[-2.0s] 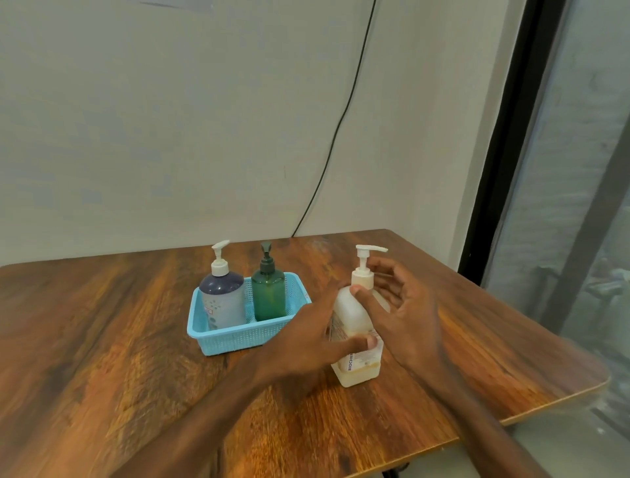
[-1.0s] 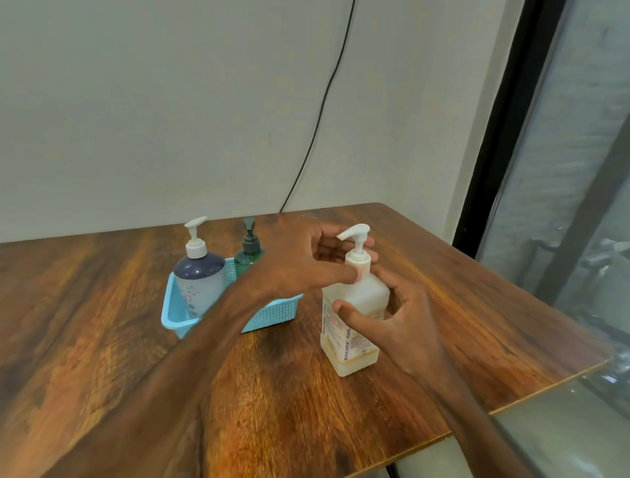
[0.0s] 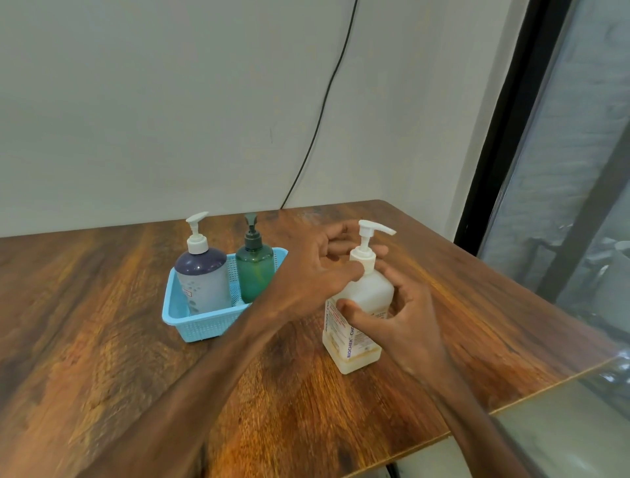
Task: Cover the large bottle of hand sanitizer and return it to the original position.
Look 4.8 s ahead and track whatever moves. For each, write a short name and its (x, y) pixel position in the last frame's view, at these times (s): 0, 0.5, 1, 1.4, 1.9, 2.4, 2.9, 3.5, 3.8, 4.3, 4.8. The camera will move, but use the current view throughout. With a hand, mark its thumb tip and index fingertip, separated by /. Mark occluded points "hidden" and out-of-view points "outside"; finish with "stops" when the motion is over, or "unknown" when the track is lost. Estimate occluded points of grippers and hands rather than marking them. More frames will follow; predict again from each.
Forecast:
large white sanitizer bottle: (355, 317) (357, 318) (357, 320) (357, 317) (357, 317) (358, 318) (358, 317) (358, 315) (392, 295) (417, 291) (416, 292)
white pump cap: (364, 243) (363, 243) (362, 243) (362, 242) (360, 241) (363, 242) (363, 244) (363, 242) (397, 224) (427, 229) (431, 231)
left hand: (357, 271)/(368, 232) (374, 268)/(362, 228) (382, 265)/(359, 239) (367, 269)/(367, 236) (373, 264)/(369, 228) (383, 261)/(371, 261) (385, 269)/(385, 270) (377, 269)/(372, 257) (380, 262)/(366, 229) (376, 291)/(378, 280) (307, 310)/(310, 296)
right hand: (343, 306)/(352, 267) (343, 305)/(353, 258) (342, 307)/(352, 270) (342, 307)/(352, 267) (341, 308)/(354, 263) (342, 311)/(355, 275) (343, 310)/(355, 262) (335, 337)/(369, 282) (374, 319)/(400, 285) (397, 321)/(431, 290) (369, 327)/(401, 282)

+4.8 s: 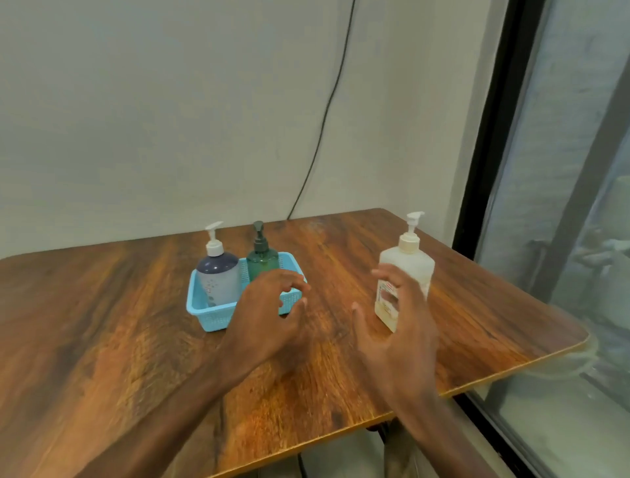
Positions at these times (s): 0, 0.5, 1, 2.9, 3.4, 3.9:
blue basket with two pump bottles: (246, 297) (245, 295) (247, 288) (250, 251) stops
left hand: (305, 300)/(307, 287) (225, 321)/(212, 304) (223, 310)/(217, 302) (339, 285)/(337, 274) unknown
right hand: (352, 308)/(375, 270) (276, 305)/(283, 291) (277, 297)/(278, 295) (362, 273)/(364, 269) (390, 285)/(445, 251) (381, 296)/(409, 273)

